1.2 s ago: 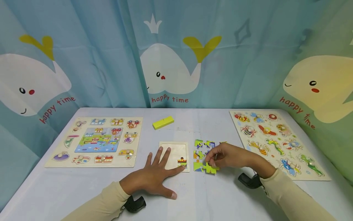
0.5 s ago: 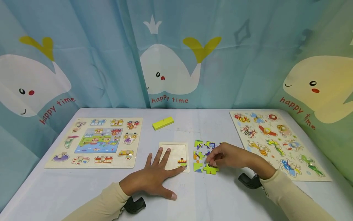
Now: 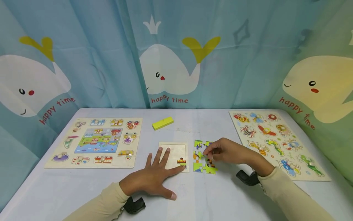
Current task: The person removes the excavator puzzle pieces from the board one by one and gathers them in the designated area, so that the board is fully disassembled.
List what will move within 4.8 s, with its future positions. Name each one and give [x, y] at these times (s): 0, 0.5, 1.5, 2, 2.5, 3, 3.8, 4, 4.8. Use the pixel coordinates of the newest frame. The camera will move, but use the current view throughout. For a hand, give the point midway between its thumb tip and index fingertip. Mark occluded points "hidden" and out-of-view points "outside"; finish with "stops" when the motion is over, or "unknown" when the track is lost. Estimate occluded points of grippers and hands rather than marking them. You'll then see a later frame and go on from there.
green jigsaw piece with orange and black excavator part: [182, 163] [182, 163] [182, 163] [182, 162] [182, 163] [184, 156] [205, 155] [210, 157] [225, 168]
right hand: [215, 158] [202, 153] [189, 158] [189, 156] [188, 160] [189, 153] [211, 151] [218, 152] [230, 163]

